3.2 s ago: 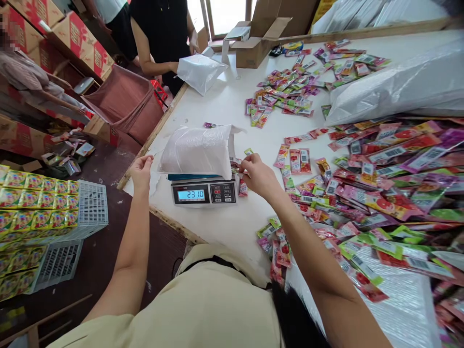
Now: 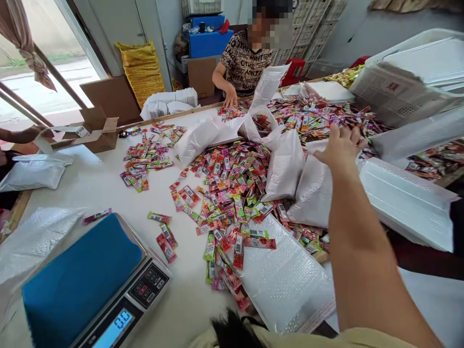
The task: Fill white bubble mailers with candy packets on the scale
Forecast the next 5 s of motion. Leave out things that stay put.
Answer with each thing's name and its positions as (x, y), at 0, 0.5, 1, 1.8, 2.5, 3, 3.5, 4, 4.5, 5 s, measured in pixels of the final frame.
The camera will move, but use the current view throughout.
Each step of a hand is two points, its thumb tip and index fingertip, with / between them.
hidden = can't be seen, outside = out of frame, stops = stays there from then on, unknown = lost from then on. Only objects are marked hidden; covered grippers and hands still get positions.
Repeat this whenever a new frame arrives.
white bubble mailer: (315, 189) (217, 221) (50, 277) (64, 303) stops
bunch of candy packets: hidden hidden hidden hidden hidden (195, 210) (213, 209) hidden hidden hidden
bunch of candy packets: hidden hidden hidden hidden hidden hidden hidden hidden (134, 249) (202, 211)

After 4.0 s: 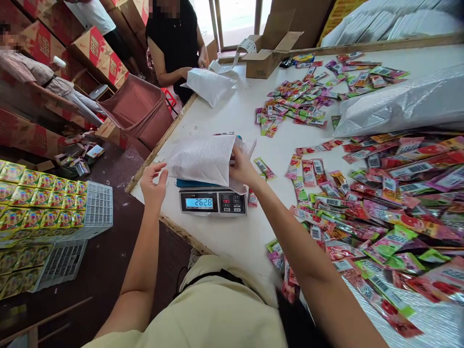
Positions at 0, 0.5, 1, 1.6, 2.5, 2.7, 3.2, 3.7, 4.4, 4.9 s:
bunch of candy packets: hidden (247, 166) (337, 189) hidden hidden hidden hidden hidden hidden hidden
left hand: (166, 170)/(165, 166) (167, 173)/(167, 169) (170, 173)/(170, 169) (170, 173)/(170, 169) (163, 176)/(164, 173) (165, 177)/(165, 173) (163, 178)/(163, 174) (167, 176)/(167, 173) stops
right hand: (220, 167)/(220, 147) (256, 162)/(258, 160) (321, 185)/(326, 183) (228, 183)/(223, 176) unknown

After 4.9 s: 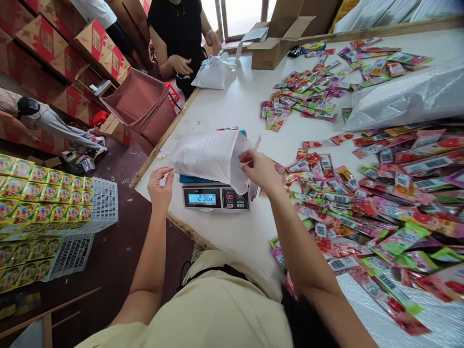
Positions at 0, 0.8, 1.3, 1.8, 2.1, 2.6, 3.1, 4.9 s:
white bubble mailer: (209, 157) (209, 157) (209, 157) (209, 157) (209, 157) (209, 157) (209, 157) (243, 68)
red candy packet: hidden hidden hidden (237, 153) (235, 162) (239, 162) (250, 158) hidden
left hand: (172, 172)/(173, 170) (176, 170)/(177, 167) (176, 170)/(177, 168) (173, 172)/(174, 169) (179, 169)/(181, 167) (180, 171)/(181, 169) (177, 172)/(179, 170) (240, 84)/(232, 85)
right hand: (242, 165)/(237, 158) (310, 164)/(313, 159) (271, 167)/(269, 157) (239, 162)/(233, 157) (237, 167)/(228, 161) (241, 168)/(229, 159) (250, 165)/(243, 156) unknown

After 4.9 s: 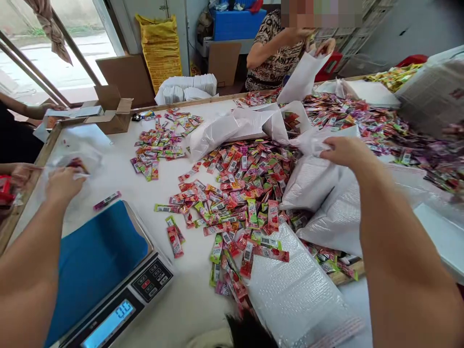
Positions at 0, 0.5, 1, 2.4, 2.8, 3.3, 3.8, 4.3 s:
white bubble mailer: (76, 164) (15, 187) stops
white bubble mailer: (310, 176) (234, 209) (63, 283) (91, 258) (88, 260) (72, 278) stops
bunch of candy packets: hidden hidden hidden hidden (125, 223) (166, 202) (142, 223) (135, 230)
left hand: (91, 169)/(81, 173) (178, 253)/(182, 216) outside/(14, 279) (29, 289)/(21, 276) (15, 297)/(1, 288) outside outside outside

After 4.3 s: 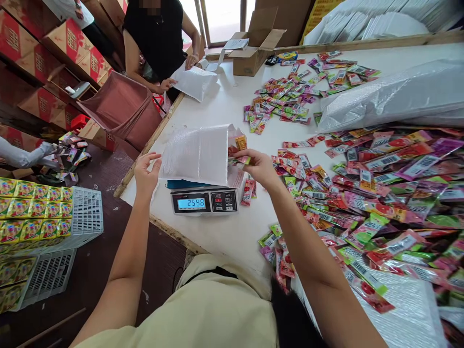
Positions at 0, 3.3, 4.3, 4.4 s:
left hand: (160, 160)/(161, 156) (164, 142)/(166, 147) (155, 156)/(146, 147) (154, 157)/(146, 148)
right hand: (237, 166)/(233, 158) (218, 141)/(216, 134) unknown

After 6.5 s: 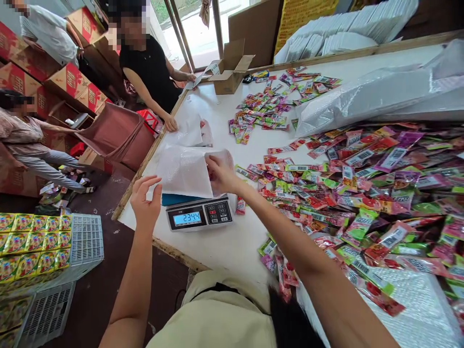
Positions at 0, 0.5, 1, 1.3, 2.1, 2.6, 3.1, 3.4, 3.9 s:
bunch of candy packets: hidden (218, 178) (266, 180) (301, 172) hidden hidden hidden hidden hidden
bunch of candy packets: hidden hidden hidden hidden (216, 183) (234, 188) (215, 182) (217, 182) (251, 184)
left hand: (161, 184)/(160, 180) (157, 189)/(159, 186) (157, 191)/(158, 189) (157, 191)/(159, 189) (158, 192)/(159, 190) (161, 192)/(163, 190) stops
right hand: (213, 181)/(202, 161) (229, 175)/(223, 176) (282, 182)/(283, 182) (321, 188)/(322, 188) (215, 169)/(208, 167) (234, 172)/(229, 167) (200, 172)/(204, 168) (207, 168)/(211, 162) (245, 165)/(251, 158)

